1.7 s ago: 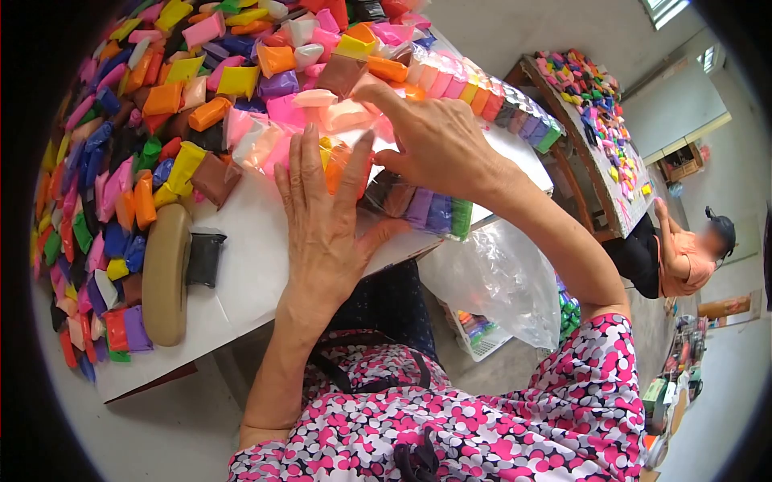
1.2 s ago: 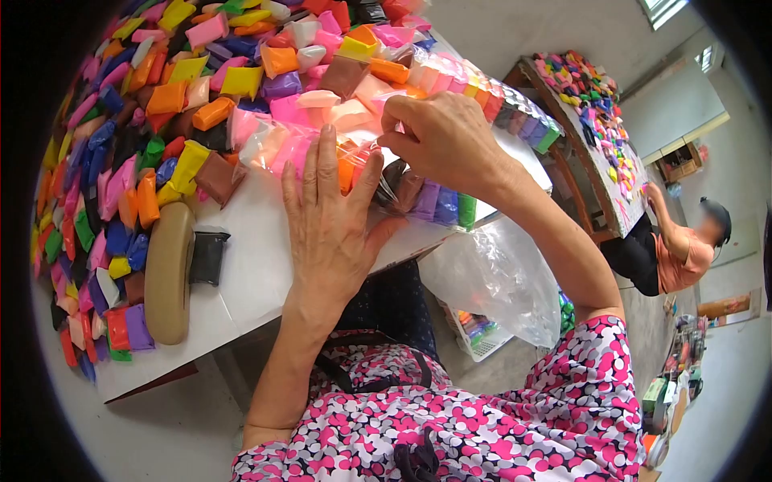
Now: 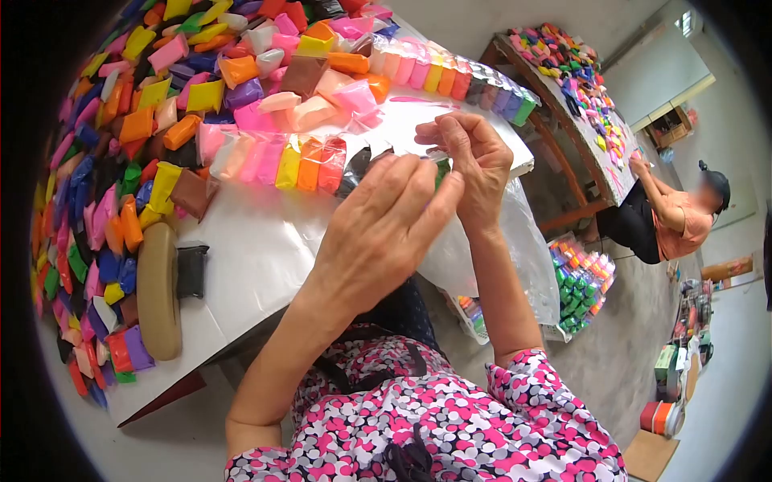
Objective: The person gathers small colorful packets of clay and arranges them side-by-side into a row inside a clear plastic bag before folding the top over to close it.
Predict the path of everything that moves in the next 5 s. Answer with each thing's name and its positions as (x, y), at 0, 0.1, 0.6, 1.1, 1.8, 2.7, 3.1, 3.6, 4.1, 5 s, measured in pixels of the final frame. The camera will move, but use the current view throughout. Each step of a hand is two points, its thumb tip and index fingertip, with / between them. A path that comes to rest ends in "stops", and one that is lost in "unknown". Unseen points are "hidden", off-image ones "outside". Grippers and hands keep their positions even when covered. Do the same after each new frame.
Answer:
clear plastic bag of colorful clay packets: (330, 166) (331, 165) (336, 160) (341, 155) (341, 156) (337, 173) (345, 194) (344, 209) (339, 206) (337, 209)
left hand: (418, 218)/(442, 172) (413, 210)/(432, 166) (410, 199)/(410, 155) (404, 187)/(413, 126) (393, 183)/(396, 169) (332, 199)/(330, 148) (287, 229)/(272, 154) (286, 251)/(268, 192) (351, 227)/(322, 136) (391, 233)/(381, 178)
right hand: (447, 119)/(435, 122) (453, 117)/(439, 119) (474, 147)/(468, 141) (474, 162)/(474, 157) (522, 151)/(497, 127) (384, 206)/(395, 154) (418, 221)/(439, 141) (413, 234)/(414, 173) (440, 214)/(431, 162) (414, 217)/(414, 174)

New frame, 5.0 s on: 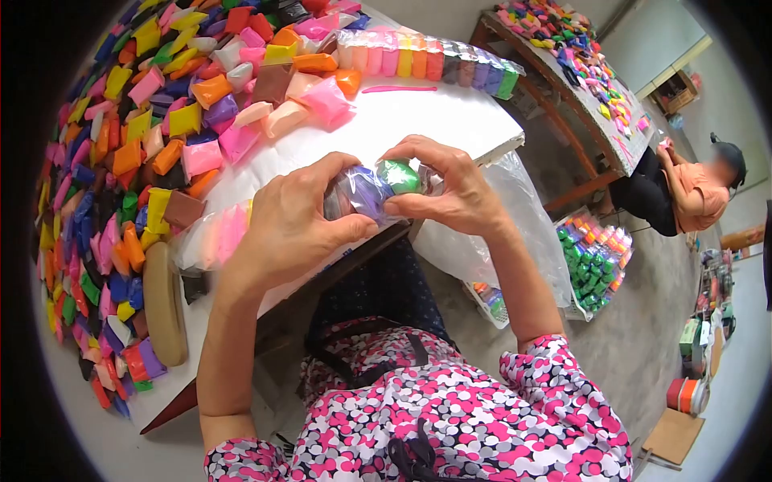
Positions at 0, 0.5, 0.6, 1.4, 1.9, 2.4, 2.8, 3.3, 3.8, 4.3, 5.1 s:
clear plastic bag of colorful clay packets: (309, 210) (308, 212) (306, 213) (300, 212) (290, 215) (298, 211) (309, 212) (316, 210) (324, 216) (308, 222) (304, 211)
left hand: (363, 227)/(350, 173) (353, 232)/(327, 180) (350, 233)/(322, 182) (276, 252)/(236, 205) (235, 274)/(182, 202) (237, 276)/(216, 223) (234, 291)/(229, 247) (259, 307)/(245, 258) (258, 308)/(214, 248) (230, 322)/(200, 255) (230, 294)/(208, 251)
right hand: (387, 208)/(385, 164) (384, 208)/(381, 152) (387, 215)/(380, 143) (325, 235)/(316, 157) (421, 148)/(442, 96) (366, 198)/(390, 136) (433, 151)/(456, 118) (429, 153)/(453, 121) (445, 158)/(459, 128) (447, 158)/(467, 127) (439, 159)/(456, 125)

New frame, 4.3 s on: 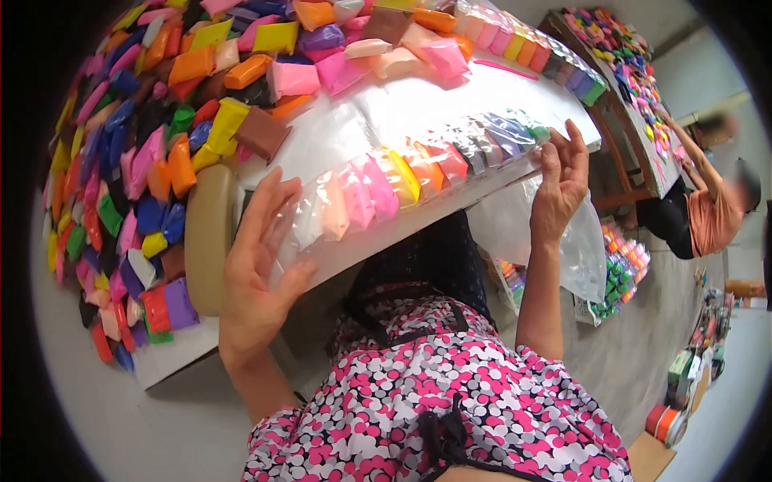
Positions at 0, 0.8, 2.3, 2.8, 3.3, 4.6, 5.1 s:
clear plastic bag of colorful clay packets: (428, 169) (420, 157) (437, 163) (488, 186) (475, 196) (428, 140) (408, 149)
left hand: (312, 264)/(289, 180) (309, 233)/(290, 179) (295, 262)/(300, 203) (330, 252)/(346, 207) (325, 254)/(341, 212) (305, 152)/(305, 131) (294, 134)/(298, 135)
right hand: (551, 144)/(569, 122) (545, 143)/(562, 118) (553, 59)/(558, 17) (556, 182)/(579, 148) (546, 170)/(558, 164) (541, 139)/(538, 113) (401, 156)/(401, 125)

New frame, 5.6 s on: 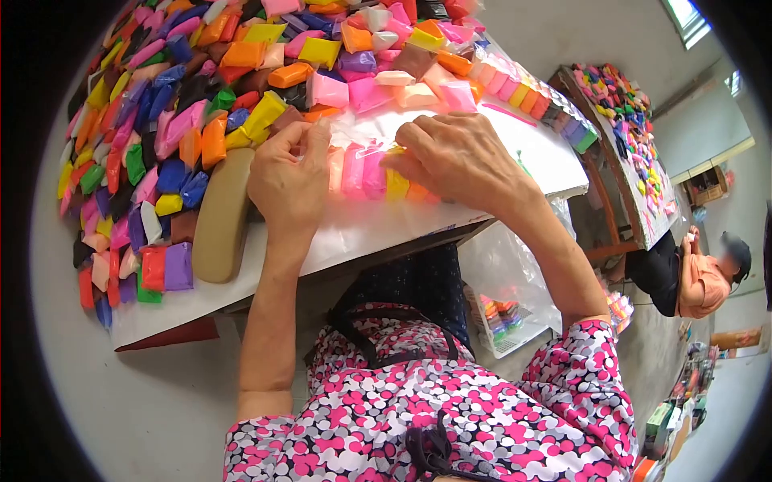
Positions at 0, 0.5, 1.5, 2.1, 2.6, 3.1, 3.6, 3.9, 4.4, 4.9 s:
clear plastic bag of colorful clay packets: (413, 175) (415, 170) (410, 151) (425, 149) (419, 150) (426, 147) (427, 144) (431, 142) (421, 148) (419, 149)
black clay packet: (255, 210) (255, 210) (255, 210) (255, 210) (255, 210) (283, 176) (285, 176) (239, 180) (181, 176) (181, 176)
left hand: (325, 121)/(321, 136) (403, 200)/(403, 174) (429, 169)/(434, 129) (428, 181)/(449, 154) (306, 174)/(288, 125) (290, 198)/(268, 160) (303, 192)/(278, 141) (261, 181)/(221, 127) (291, 178)/(280, 141) (328, 179)/(323, 143)
right hand: (400, 161)/(412, 145) (386, 152)/(400, 144) (428, 106)/(430, 100) (509, 97)/(511, 95) (501, 89)/(497, 87) (499, 68)/(500, 68) (493, 79)/(498, 65) (526, 47)/(546, 31) (379, 143)/(364, 117) (349, 167)/(334, 117)

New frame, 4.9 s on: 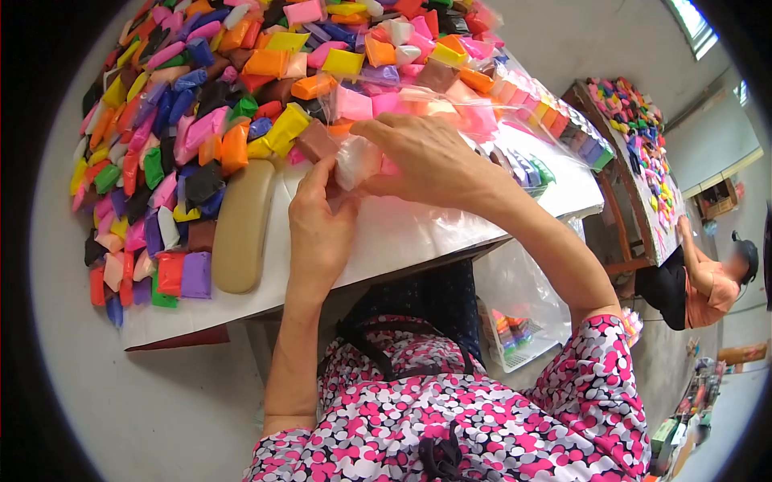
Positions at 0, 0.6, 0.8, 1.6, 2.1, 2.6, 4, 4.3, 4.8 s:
clear plastic bag of colorful clay packets: (440, 166) (443, 169) (443, 170) (443, 168) (447, 170) (447, 167) (454, 169) stops
left hand: (350, 193)/(346, 157) (352, 195)/(339, 156) (350, 196)/(339, 159) (382, 199)/(358, 139) (401, 198)/(367, 132) (398, 207)/(370, 145) (403, 217)/(375, 138) (394, 203)/(372, 152) (389, 200)/(372, 155)
right hand: (372, 183)/(358, 133) (383, 176)/(366, 150) (390, 167)/(363, 150) (382, 179)/(370, 139) (403, 175)/(380, 122) (418, 180)/(399, 136) (467, 182)/(450, 131) (456, 189)/(441, 145) (483, 182)/(465, 144)

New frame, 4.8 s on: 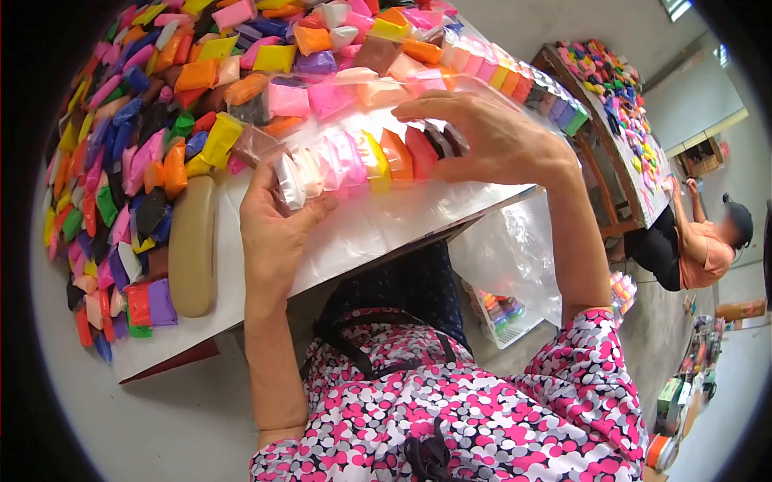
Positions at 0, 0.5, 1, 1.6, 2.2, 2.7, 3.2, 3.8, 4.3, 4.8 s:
clear plastic bag of colorful clay packets: (401, 154) (396, 157) (396, 150) (397, 156) (393, 156) (417, 156) stops
left hand: (329, 195)/(306, 150) (332, 198)/(306, 151) (328, 188)/(305, 150) (338, 201)/(307, 146) (332, 195)/(270, 133) (421, 179)/(413, 134) (436, 176)/(422, 128) (433, 175)/(417, 98) (441, 177)/(429, 118) (455, 175)/(436, 125)
right hand: (429, 161)/(404, 120) (419, 157)/(402, 122) (411, 157)/(397, 120) (395, 188)/(368, 131) (378, 199)/(351, 124) (449, 183)/(417, 107) (455, 167)/(449, 140) (474, 162)/(442, 124) (462, 169)/(439, 127) (462, 163)/(438, 114)

